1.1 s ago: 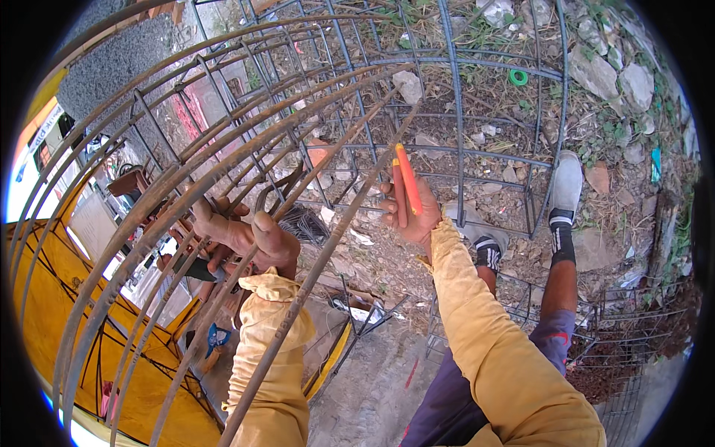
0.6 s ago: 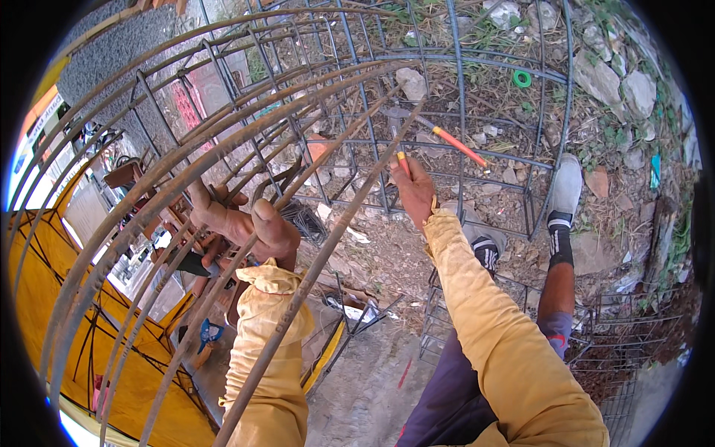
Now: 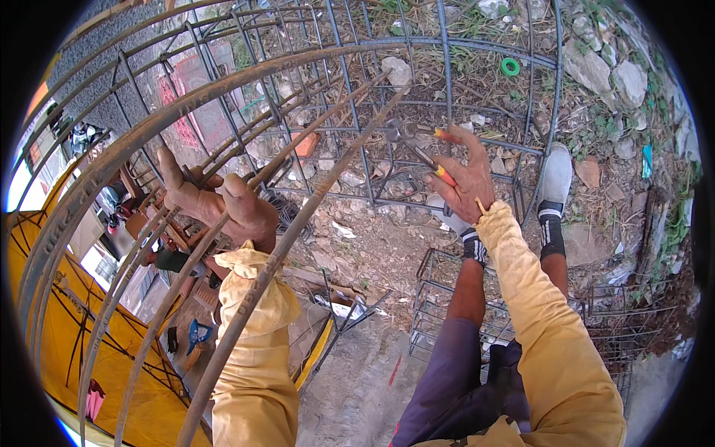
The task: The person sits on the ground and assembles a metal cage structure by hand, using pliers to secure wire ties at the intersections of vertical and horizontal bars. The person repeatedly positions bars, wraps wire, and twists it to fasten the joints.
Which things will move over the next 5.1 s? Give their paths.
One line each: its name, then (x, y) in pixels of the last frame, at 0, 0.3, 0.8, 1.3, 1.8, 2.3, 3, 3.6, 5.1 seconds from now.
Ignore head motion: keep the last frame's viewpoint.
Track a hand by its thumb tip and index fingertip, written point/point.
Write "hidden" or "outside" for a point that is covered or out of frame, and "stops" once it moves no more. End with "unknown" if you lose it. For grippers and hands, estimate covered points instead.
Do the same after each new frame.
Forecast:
orange-handled pliers: (432, 152) (423, 137) (485, 250) (476, 270) (488, 260) (492, 258) (490, 254) (526, 239) (624, 275)
left hand: (233, 178)/(163, 154) (232, 162)/(161, 153) (367, 111)/(379, 111) (377, 96)/(377, 100) (369, 94)/(370, 96) (371, 85)/(361, 87) (379, 176)/(372, 167) (468, 368)/(466, 364) (422, 215)/(421, 196)
right hand: (436, 178)/(435, 159) (432, 155)/(424, 137) (482, 272)/(488, 251) (473, 293)/(477, 271) (484, 284)/(487, 263) (487, 280)/(492, 262) (487, 280)/(491, 265) (518, 265)/(520, 256) (648, 251)/(643, 223)

